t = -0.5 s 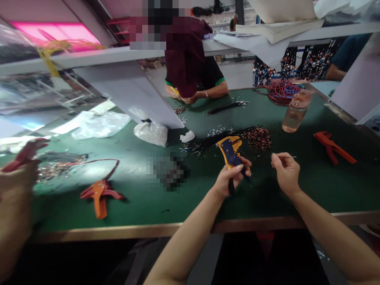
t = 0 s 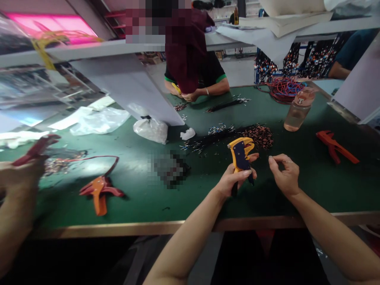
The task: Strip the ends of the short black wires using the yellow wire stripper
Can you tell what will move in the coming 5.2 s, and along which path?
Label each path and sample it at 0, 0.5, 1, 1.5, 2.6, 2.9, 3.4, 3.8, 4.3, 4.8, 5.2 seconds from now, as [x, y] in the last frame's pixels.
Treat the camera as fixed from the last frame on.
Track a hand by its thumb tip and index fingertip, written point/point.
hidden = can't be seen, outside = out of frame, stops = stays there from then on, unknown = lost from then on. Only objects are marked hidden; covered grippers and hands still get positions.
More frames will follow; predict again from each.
yellow wire stripper: [240, 156] [243, 156] [234, 152] [232, 150] [237, 147] [255, 138] [228, 153] [236, 159] [247, 161] stops
short black wire: [278, 162] [280, 156] [291, 148] [285, 152] [262, 168] [268, 166] [271, 165] [277, 165] [273, 170] [273, 167] [272, 166]
left hand: [250, 172]/[256, 160] [252, 172]/[257, 166] [242, 164]/[248, 156] [242, 159]/[242, 152] [252, 155]/[252, 150] [268, 156]/[267, 146] [244, 171]/[240, 157] [253, 179]/[250, 169] [263, 185]/[259, 176] [262, 181]/[255, 176] [263, 174]/[251, 184]
right hand: [269, 158]/[269, 163] [269, 156]/[269, 160] [282, 143]/[283, 150] [275, 150]/[278, 156] [257, 171]/[254, 173] [261, 170]/[258, 173] [263, 167]/[260, 171] [268, 162]/[264, 165] [265, 167]/[260, 169] stops

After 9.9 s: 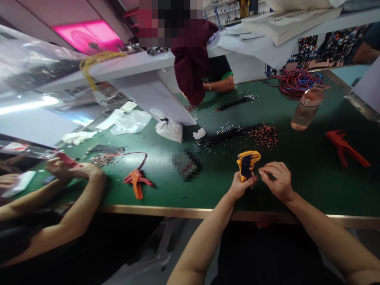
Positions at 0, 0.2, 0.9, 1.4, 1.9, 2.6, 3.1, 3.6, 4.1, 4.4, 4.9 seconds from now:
yellow wire stripper: [246, 166] [245, 166] [252, 169] [252, 170] [251, 168] [239, 162] [240, 161] [247, 165] stops
short black wire: [268, 174] [269, 173] [281, 157] [276, 157] [279, 156] [272, 165] [272, 165] [275, 167] [267, 174] stops
left hand: [258, 177]/[252, 183] [257, 175]/[251, 182] [259, 191]/[263, 177] [260, 190]/[263, 180] [262, 180]/[254, 186] [252, 180]/[256, 166] [251, 179]/[256, 166] [257, 186]/[261, 171] [259, 184]/[260, 174] [259, 180]/[259, 174] [259, 176]/[252, 185]
right hand: [260, 169]/[259, 173] [262, 170]/[260, 172] [272, 156]/[271, 160] [269, 157]/[269, 165] [272, 156]/[270, 161] [264, 163]/[264, 168] [264, 164]/[262, 167] [268, 163]/[267, 168] [261, 169]/[260, 173] stops

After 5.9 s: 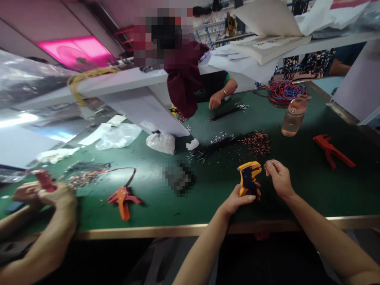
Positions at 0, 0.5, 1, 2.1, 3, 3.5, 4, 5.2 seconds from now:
yellow wire stripper: [248, 177] [247, 179] [233, 170] [228, 169] [243, 175] [241, 175] [241, 176] [245, 177]
short black wire: [271, 165] [270, 165] [269, 165] [263, 169] [262, 177] [260, 177] [260, 179] [270, 166]
left hand: [254, 200]/[259, 187] [257, 195]/[256, 194] [246, 187]/[247, 181] [243, 182]/[243, 174] [252, 190]/[253, 183] [253, 188]/[252, 182] [255, 186]/[252, 186] [248, 198]/[258, 187]
right hand: [266, 162]/[264, 169] [266, 162]/[264, 170] [266, 162]/[266, 170] [255, 167]/[256, 171] [257, 175]/[256, 181] [255, 176]/[253, 181] [253, 177]/[252, 183] [265, 163]/[264, 170]

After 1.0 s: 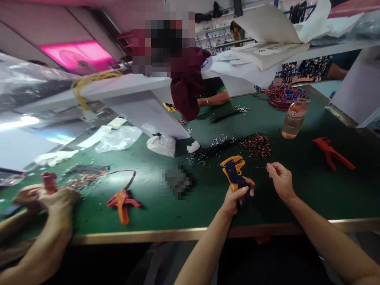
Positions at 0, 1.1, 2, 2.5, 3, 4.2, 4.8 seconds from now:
yellow wire stripper: [234, 173] [230, 171] [244, 177] [242, 178] [242, 178] [246, 180] [247, 182]
short black wire: [270, 167] [264, 171] [263, 179] [261, 180] [261, 181] [271, 168] [271, 168]
left hand: [247, 189]/[248, 184] [244, 185]/[244, 176] [254, 193]/[254, 185] [254, 190]/[253, 184] [256, 189]/[253, 188] [250, 201]/[259, 189] [254, 198]/[258, 195]
right hand: [267, 164]/[267, 173] [256, 169]/[257, 173] [258, 177]/[257, 183] [257, 179]/[254, 184] [255, 179]/[253, 185] [266, 165]/[265, 172] [264, 166]/[264, 174]

